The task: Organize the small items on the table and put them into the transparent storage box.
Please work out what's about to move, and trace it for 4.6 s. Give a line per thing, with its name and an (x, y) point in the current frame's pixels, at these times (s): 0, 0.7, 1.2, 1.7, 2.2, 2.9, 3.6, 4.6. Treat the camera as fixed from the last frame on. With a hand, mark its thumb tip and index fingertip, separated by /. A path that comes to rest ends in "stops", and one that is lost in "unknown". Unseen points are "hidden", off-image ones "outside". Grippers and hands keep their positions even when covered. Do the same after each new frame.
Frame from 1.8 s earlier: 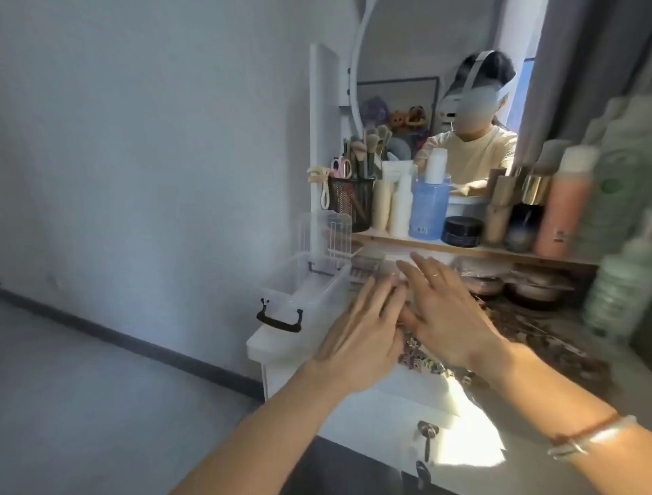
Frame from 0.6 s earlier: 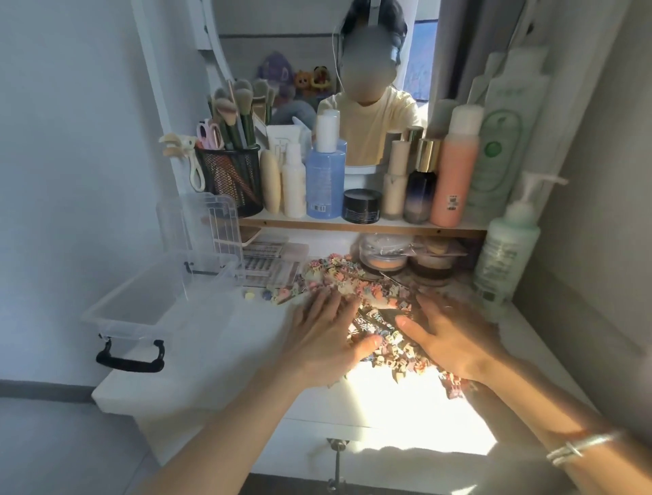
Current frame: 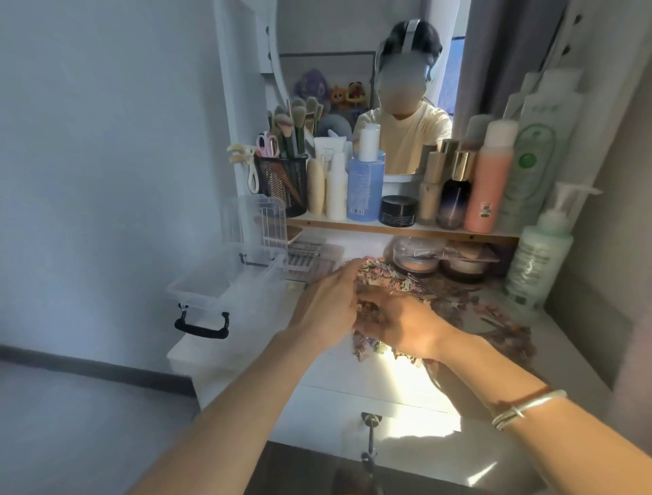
transparent storage box with black handle: (226, 289) (238, 297) (249, 292) (254, 293) (256, 294) (259, 293) (263, 293) (245, 291)
small pink claw clip: hidden (258, 297) (258, 297) (258, 297) (258, 297) (252, 234) hidden hidden
small pink claw clip: hidden hidden (274, 310) (301, 375) (301, 375) (301, 375) hidden hidden
left hand: (353, 283)/(364, 250) (247, 252)/(255, 236) (223, 263)/(240, 249) (217, 264)/(237, 251) (219, 265)/(240, 251) (224, 263)/(245, 253) (225, 263)/(248, 252) (203, 259)/(227, 250)
right hand: (351, 323)/(349, 301) (333, 308)/(326, 308) (285, 242)/(282, 232) (314, 295)/(298, 292) (295, 252)/(277, 246) (283, 251)/(277, 244) (306, 326)/(302, 321) (303, 264)/(291, 256)

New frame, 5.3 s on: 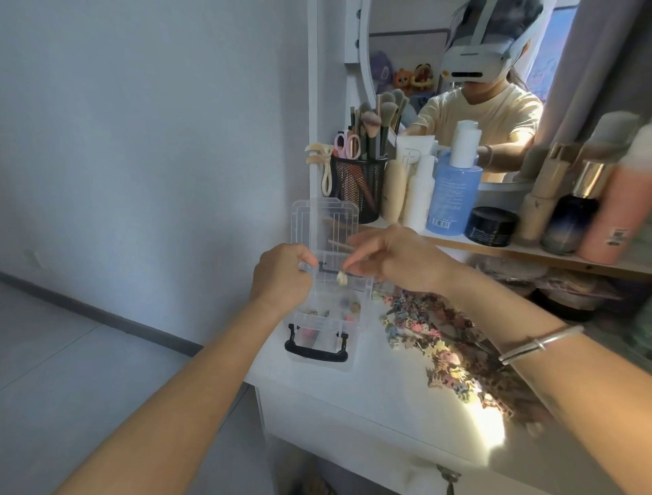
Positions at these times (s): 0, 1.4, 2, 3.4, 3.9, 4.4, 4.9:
transparent storage box with black handle: (326, 304) (341, 306) (340, 305) (345, 307) (346, 308) (336, 306) (336, 307)
left hand: (290, 269)/(313, 260) (302, 270)/(323, 263) (301, 269)/(323, 262) (308, 273)/(329, 266) (309, 272)/(328, 266) (297, 273)/(320, 266) (297, 274)/(320, 267)
right hand: (350, 262)/(338, 259) (397, 304)/(381, 297) (402, 303)/(387, 301) (407, 336)/(408, 342) (411, 262)/(398, 259) (409, 346)/(381, 314) (394, 325)/(383, 330)

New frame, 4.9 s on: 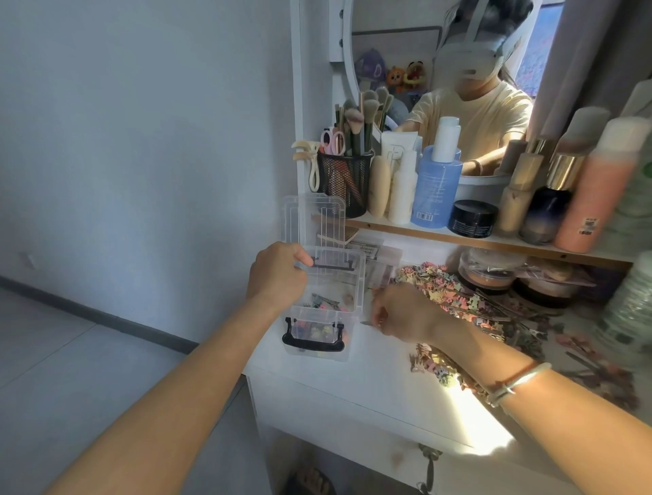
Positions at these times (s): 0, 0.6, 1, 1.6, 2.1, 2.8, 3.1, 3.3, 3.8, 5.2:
transparent storage box with black handle: (323, 298) (328, 299) (328, 297) (319, 295) (316, 292) (337, 298) (341, 298) (341, 298) (341, 295) (349, 297)
long silver hair clip: hidden hidden hidden hidden hidden hidden hidden hidden (411, 331) (409, 272)
left hand: (284, 267)/(307, 260) (290, 266)/(311, 259) (291, 264)/(312, 257) (280, 263)/(302, 256) (277, 261)/(300, 253) (303, 267)/(325, 260) (306, 266)/(327, 258) (308, 264)/(327, 257) (308, 264)/(329, 257) (317, 265)/(336, 259)
right hand: (380, 315)/(369, 320) (386, 273)/(379, 272) (398, 308)/(388, 318) (363, 243)/(354, 238) (379, 294)/(357, 277) (352, 250)/(344, 244) (399, 301)/(382, 255) (403, 327)/(382, 292) (401, 306)/(390, 309) (420, 260)/(414, 257)

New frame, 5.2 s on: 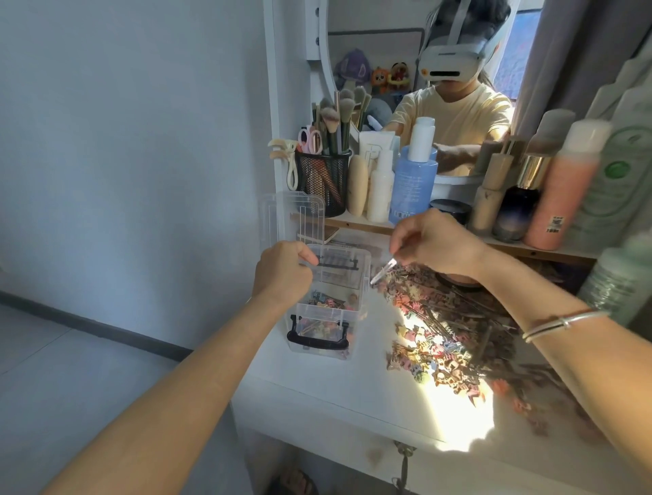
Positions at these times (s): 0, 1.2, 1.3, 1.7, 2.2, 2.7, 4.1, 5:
transparent storage box with black handle: (326, 296) (324, 295) (324, 295) (320, 294) (321, 294) (328, 296) (333, 299) (339, 300)
left hand: (293, 264)/(314, 259) (291, 262)/(310, 256) (293, 263)/(311, 256) (286, 260)/(306, 255) (286, 262)/(308, 254) (296, 263)/(317, 257) (300, 265)/(320, 259) (307, 267)/(327, 262)
right hand: (395, 258)/(389, 255) (389, 272)/(377, 277) (374, 251)/(366, 253) (383, 280)/(370, 271) (369, 288)/(366, 285) (356, 249)/(352, 246) (389, 270)/(377, 266) (364, 243)/(351, 223)

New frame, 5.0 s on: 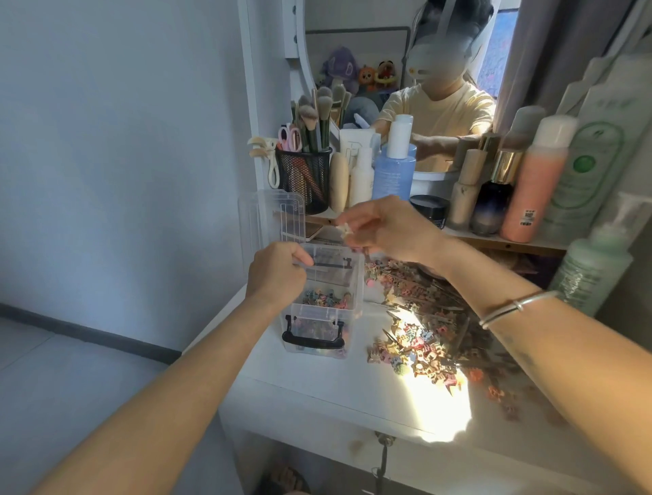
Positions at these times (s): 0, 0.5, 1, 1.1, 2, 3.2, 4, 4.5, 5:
right hand: (343, 239)/(330, 219) (380, 312)/(371, 282) (385, 291)/(372, 286) (387, 260)/(377, 256) (375, 288)/(364, 276) (368, 259)/(355, 249) (367, 289)/(361, 295) (335, 242)/(330, 244) (379, 271)/(370, 253)

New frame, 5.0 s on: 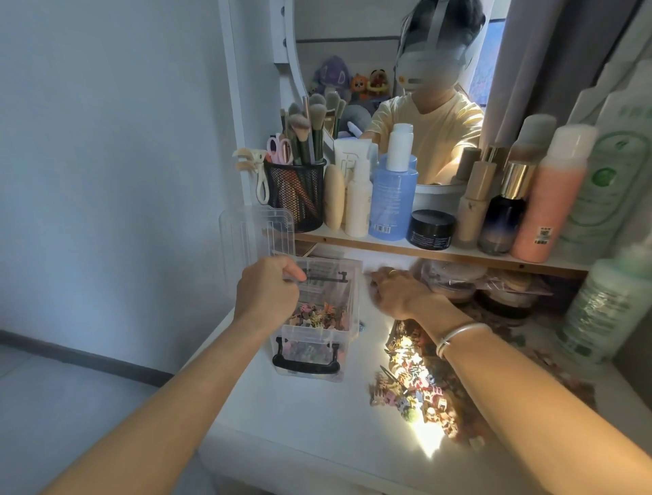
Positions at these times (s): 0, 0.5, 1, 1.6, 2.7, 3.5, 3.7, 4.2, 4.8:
transparent storage box with black handle: (314, 315) (313, 315) (321, 317) (322, 316) (320, 320) (321, 320) (320, 320) (326, 323) (327, 322)
decorated metal hair pin: hidden (376, 345) (376, 345) (376, 345) (376, 345) (372, 351) (386, 287) hidden hidden
left hand: (280, 278)/(301, 271) (279, 280)/(301, 272) (288, 281)/(310, 274) (289, 278)/(310, 271) (285, 287)/(307, 279) (286, 286)/(308, 281) (285, 287)/(307, 281) (288, 289)/(312, 283) (291, 289)/(314, 283)
right hand: (378, 292)/(369, 270) (386, 315)/(369, 325) (342, 271)/(326, 268) (378, 284)/(378, 279) (336, 276)/(325, 272) (382, 339)/(370, 340) (392, 294)/(382, 292) (404, 323)/(379, 290) (399, 330)/(374, 331)

